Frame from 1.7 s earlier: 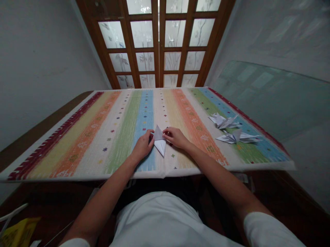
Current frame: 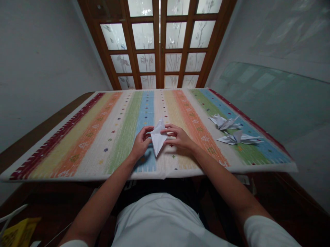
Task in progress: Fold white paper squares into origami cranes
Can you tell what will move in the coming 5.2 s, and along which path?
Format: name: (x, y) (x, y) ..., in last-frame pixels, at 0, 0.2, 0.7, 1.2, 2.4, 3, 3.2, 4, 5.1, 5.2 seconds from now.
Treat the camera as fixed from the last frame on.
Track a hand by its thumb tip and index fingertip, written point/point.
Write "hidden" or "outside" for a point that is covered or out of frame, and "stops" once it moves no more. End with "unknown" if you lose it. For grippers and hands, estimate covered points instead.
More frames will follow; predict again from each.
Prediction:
left hand: (152, 140)/(154, 130) (152, 140)/(154, 131) (154, 135)/(153, 132) (159, 142)/(160, 138) (156, 143)/(156, 146) (155, 143)/(155, 145) (155, 143)/(155, 144) (154, 143)/(156, 144) (158, 146)/(160, 147) (160, 148)/(160, 147)
right hand: (163, 144)/(160, 135) (163, 145)/(159, 134) (163, 135)/(161, 132) (165, 132)/(163, 133) (164, 139)/(164, 141) (165, 141)/(162, 142) (165, 141)/(162, 141) (164, 141)/(162, 142) (166, 148)/(164, 145) (166, 145)/(164, 144)

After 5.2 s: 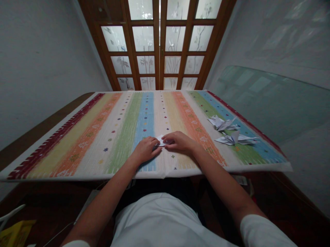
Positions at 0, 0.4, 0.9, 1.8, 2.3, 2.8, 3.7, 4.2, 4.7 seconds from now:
left hand: (160, 148)/(160, 147) (157, 144)/(158, 142) (158, 144)/(159, 140) (158, 147)/(161, 144) (158, 146)/(158, 137) (160, 144)/(157, 140) (159, 142)/(154, 134) (159, 142)/(157, 137) (156, 139)/(154, 137)
right hand: (166, 146)/(163, 145) (163, 137)/(163, 140) (166, 141)/(163, 133) (165, 142)/(164, 143) (165, 141)/(163, 136) (166, 138)/(166, 133) (164, 136)/(169, 135) (162, 139)/(166, 137) (166, 140)/(167, 137)

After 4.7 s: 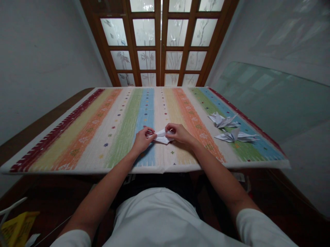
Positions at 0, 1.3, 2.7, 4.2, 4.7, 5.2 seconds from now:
left hand: (156, 135)/(154, 134) (157, 138)/(159, 137) (156, 142)/(158, 142) (154, 142)/(159, 142) (157, 142)/(160, 143) (160, 140)/(160, 142)
right hand: (166, 136)/(166, 134) (166, 138)/(163, 136) (165, 139)/(163, 139) stops

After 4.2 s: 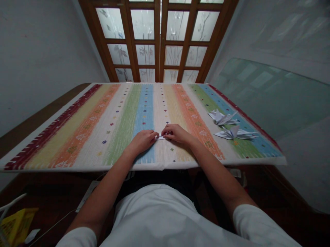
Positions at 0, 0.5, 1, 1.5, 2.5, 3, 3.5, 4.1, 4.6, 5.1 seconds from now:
partly folded white paper crane: (160, 136) (161, 136) (161, 136) (162, 136) (158, 129) (157, 128) (156, 126) (157, 129) (155, 128) (157, 131)
left hand: (153, 139)/(158, 140) (156, 139)/(159, 140) (159, 138)/(159, 139) (159, 137)/(160, 137) (161, 134)/(157, 130) (160, 131)/(155, 129) (158, 128)/(155, 128) (155, 128)/(153, 126) (151, 129)/(153, 125) (156, 128)/(151, 126)
right hand: (164, 137)/(161, 138) (164, 139)/(163, 139) (163, 134)/(163, 137) (164, 134)/(161, 135) (158, 131)/(161, 129) (158, 131)/(160, 129) (157, 127)/(158, 128) (157, 127)/(162, 126) (159, 132)/(156, 127) (157, 128)/(162, 123)

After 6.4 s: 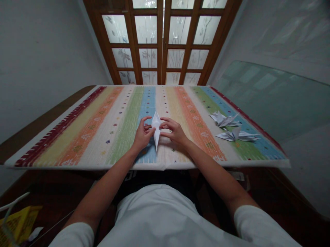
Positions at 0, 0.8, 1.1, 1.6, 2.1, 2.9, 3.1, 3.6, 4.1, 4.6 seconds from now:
left hand: (156, 129)/(154, 121) (159, 130)/(157, 128) (159, 131)/(154, 122) (159, 130)/(157, 131) (162, 134)/(156, 134) (157, 131)/(157, 129) (156, 130)/(155, 128) (157, 131)/(156, 127) (159, 132)/(157, 131) (159, 130)/(152, 132)
right hand: (158, 134)/(159, 130) (159, 131)/(161, 127) (158, 132)/(159, 125) (157, 131)/(157, 129) (159, 127)/(162, 125) (159, 130)/(160, 129) stops

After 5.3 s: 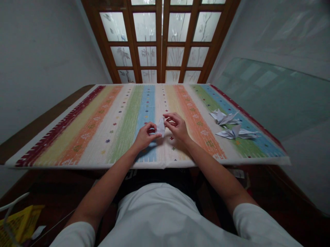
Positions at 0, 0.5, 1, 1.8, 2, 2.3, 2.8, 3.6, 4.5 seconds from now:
left hand: (162, 135)/(154, 131) (162, 136)/(154, 132) (162, 136)/(154, 131) (163, 137)/(155, 133) (163, 137)/(156, 133) (160, 135)/(154, 125) (162, 132)/(158, 131) (153, 127)/(152, 125) (157, 129)/(154, 130)
right hand: (163, 121)/(162, 117) (162, 123)/(164, 118) (163, 123)/(165, 122) (163, 123)/(168, 121) (164, 124)/(173, 121) (163, 121)/(169, 121) (159, 125)/(162, 123) (160, 125)/(165, 125) (159, 127)/(160, 126)

